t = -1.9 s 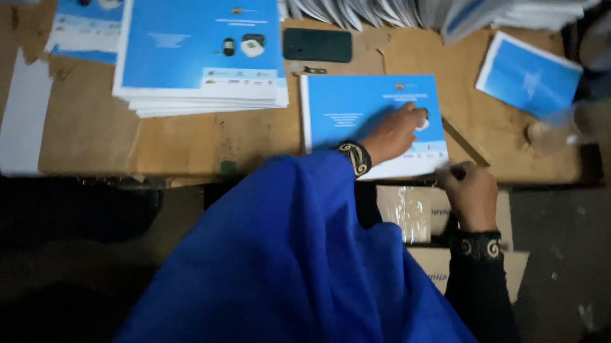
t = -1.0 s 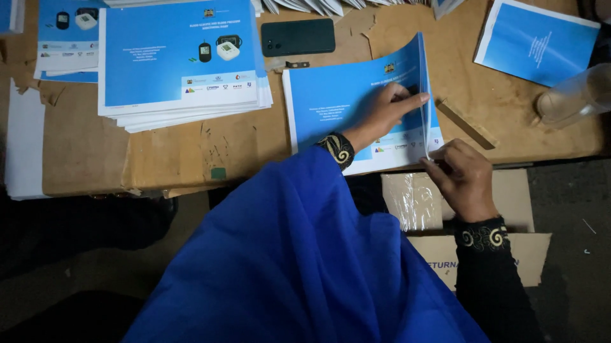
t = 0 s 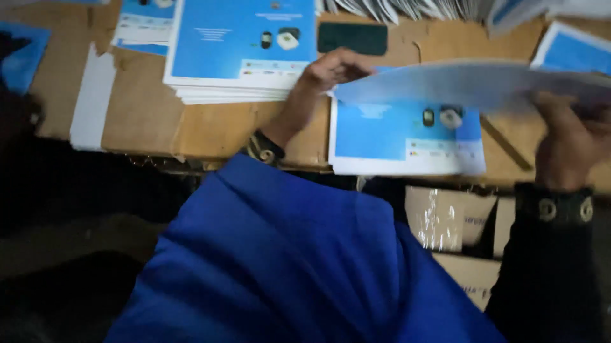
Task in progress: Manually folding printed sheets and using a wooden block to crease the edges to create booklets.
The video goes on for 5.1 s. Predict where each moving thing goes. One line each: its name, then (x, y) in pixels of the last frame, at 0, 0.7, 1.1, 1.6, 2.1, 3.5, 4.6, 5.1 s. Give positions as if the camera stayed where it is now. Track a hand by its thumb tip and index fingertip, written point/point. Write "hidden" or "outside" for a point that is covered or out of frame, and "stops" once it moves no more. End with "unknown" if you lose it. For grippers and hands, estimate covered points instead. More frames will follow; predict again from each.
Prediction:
wooden block: (506, 143) (506, 143) (506, 143) (506, 143) (506, 143) (506, 143) (519, 125) (414, 104)
blue printed booklet sheets: (468, 86) (452, 85) (400, 89) (395, 137) (391, 144) (397, 125) (383, 126) (380, 121)
left hand: (336, 69)/(368, 68) (356, 102)/(355, 91) (384, 141)/(375, 113) (334, 96)/(343, 88) (375, 160)/(372, 133) (347, 87)/(353, 80) (380, 149)/(362, 95) (380, 148)/(361, 95)
right hand: (531, 88)/(562, 95) (465, 136)/(494, 119) (370, 169)/(381, 120) (418, 144)/(424, 127) (417, 150)/(438, 137) (416, 110)/(435, 89) (520, 133)/(534, 128) (429, 106)/(419, 100)

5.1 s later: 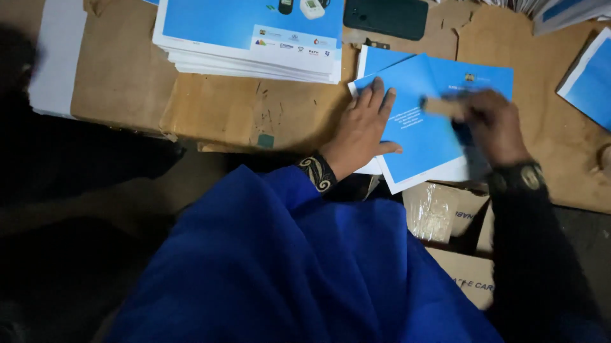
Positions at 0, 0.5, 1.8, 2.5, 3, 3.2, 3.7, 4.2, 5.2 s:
wooden block: (449, 108) (448, 133) (557, 154) stops
blue printed booklet sheets: (409, 122) (409, 127) outside (604, 15) stops
blue printed booklet sheets: (463, 95) (463, 95) (463, 95) (463, 95) (462, 130) (496, 135) (520, 140) (477, 131) (578, 184)
left hand: (402, 150)/(392, 89) (399, 149)/(389, 88) (396, 157)/(412, 94) (394, 156)/(410, 96) (463, 145)/(468, 129) (501, 144)/(479, 127) (525, 129)/(487, 125) (496, 119)/(482, 121) (414, 102)/(409, 76)
right hand: (463, 112)/(455, 104) (457, 136)/(450, 124) outside (522, 108)/(529, 128) (501, 180)/(518, 187) (509, 174)/(524, 181) (489, 188)/(499, 191) (522, 177)/(548, 145) (536, 153)/(602, 136)

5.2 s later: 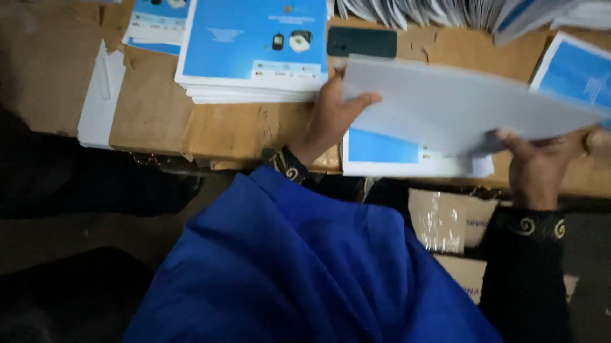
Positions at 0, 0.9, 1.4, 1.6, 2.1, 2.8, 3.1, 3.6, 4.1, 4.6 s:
blue printed booklet sheets: (463, 107) (444, 92) (411, 130) (411, 147) (426, 152) (412, 176) (437, 157) (423, 137) (400, 124) (389, 135)
left hand: (378, 96)/(372, 78) (396, 134)/(388, 112) (377, 128)/(388, 116) (366, 110)/(361, 89) (408, 164)/(411, 138) (412, 153)/(400, 153) (384, 129)/(386, 124) (379, 115)/(379, 98) (360, 80)/(359, 89) (367, 94)/(356, 79)
right hand: (497, 130)/(549, 107) (381, 153)/(409, 129) (447, 142)/(437, 124) (433, 157)/(435, 140) (451, 160)/(470, 154) (414, 176)/(427, 154) (453, 156)/(472, 164) (443, 131)/(462, 115) (413, 111)/(437, 80) (383, 149)/(401, 109)

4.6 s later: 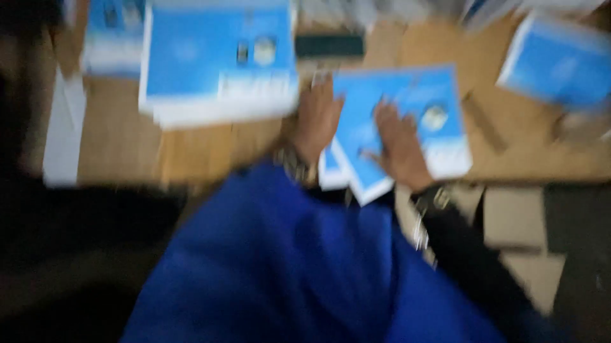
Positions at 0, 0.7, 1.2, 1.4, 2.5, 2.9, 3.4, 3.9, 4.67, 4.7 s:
wooden block: (485, 122) (474, 121) (408, 148) (398, 118) (493, 125) (488, 138) stops
blue printed booklet sheets: (368, 138) (363, 133) (359, 126) (358, 121) (367, 138) (370, 140) (541, 16) outside (503, 12) (503, 12)
blue printed booklet sheets: (425, 114) (425, 114) (425, 114) (425, 114) (425, 114) (425, 114) (425, 114) (425, 114) (394, 120) (394, 121)
left hand: (342, 97)/(330, 83) (372, 165)/(360, 104) (372, 166)/(360, 104) (374, 167)/(362, 105) (369, 163)/(350, 100) (371, 166)/(349, 106) (381, 153)/(376, 100) (380, 150)/(376, 103) (433, 137)/(433, 120) (431, 138)/(432, 120)
right hand: (363, 153)/(377, 112) (482, 122)/(489, 118) (420, 163)/(415, 148) (415, 126)/(411, 121) (509, 132)/(506, 121) (397, 150)/(407, 142) (575, 56)/(580, 42) outside (471, 163)/(479, 164) (472, 162)/(480, 163)

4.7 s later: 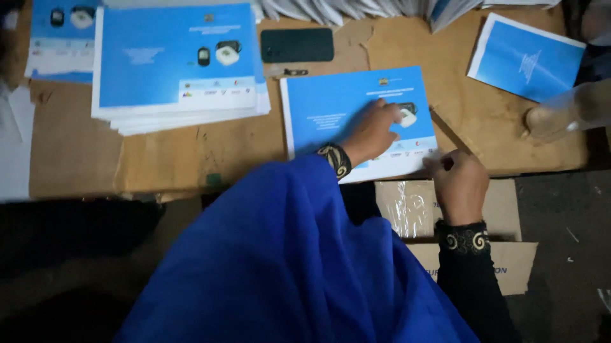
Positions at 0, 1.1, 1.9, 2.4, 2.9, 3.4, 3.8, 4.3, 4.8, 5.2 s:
blue printed booklet sheets: (359, 124) (355, 123) (407, 115) (379, 108) (337, 151) (345, 182) (339, 192) (333, 193) (343, 168) (330, 138)
left hand: (398, 138)/(397, 121) (419, 106)/(398, 116) (299, 102)/(295, 79) (327, 149)/(317, 135) (310, 147)/(319, 130) (329, 210)/(322, 175) (318, 199)/(311, 193) (314, 192)/(309, 192) (286, 140)/(294, 127) (295, 104)/(299, 100)
right hand: (437, 161)/(445, 161) (432, 162)/(444, 158) (486, 103)/(532, 87) (383, 159)/(404, 139) (385, 179)/(355, 158) (373, 172)/(375, 152) (365, 184)/(373, 163) (359, 186)/(364, 185) (371, 154)/(383, 136) (349, 137)/(347, 108)

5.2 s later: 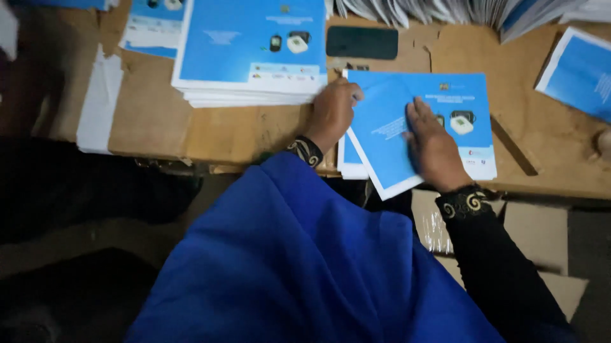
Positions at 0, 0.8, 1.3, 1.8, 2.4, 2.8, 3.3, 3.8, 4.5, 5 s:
wooden block: (514, 146) (518, 133) (416, 107) (432, 141) (517, 145) stops
blue printed booklet sheets: (387, 133) (393, 137) (394, 137) (394, 140) (390, 139) (518, 70) outside (527, 29) stops
blue printed booklet sheets: (444, 119) (444, 119) (444, 119) (444, 119) (444, 119) (444, 119) (444, 119) (444, 119) (411, 123) (409, 124)
left hand: (356, 97)/(361, 93) (392, 166)/(386, 108) (390, 163)/(379, 110) (390, 163)/(378, 111) (391, 164)/(379, 109) (387, 165)/(395, 117) (386, 163)/(392, 116) (385, 156)/(394, 121) (487, 121)/(461, 131) (483, 120)/(461, 125)
right hand: (407, 134)/(410, 105) (519, 128)/(532, 126) (431, 115)/(419, 103) (438, 144)/(432, 139) (424, 145)/(442, 138) (551, 90)/(563, 85) outside (471, 152)/(487, 149) (478, 172)/(484, 175) (473, 179)/(482, 182)

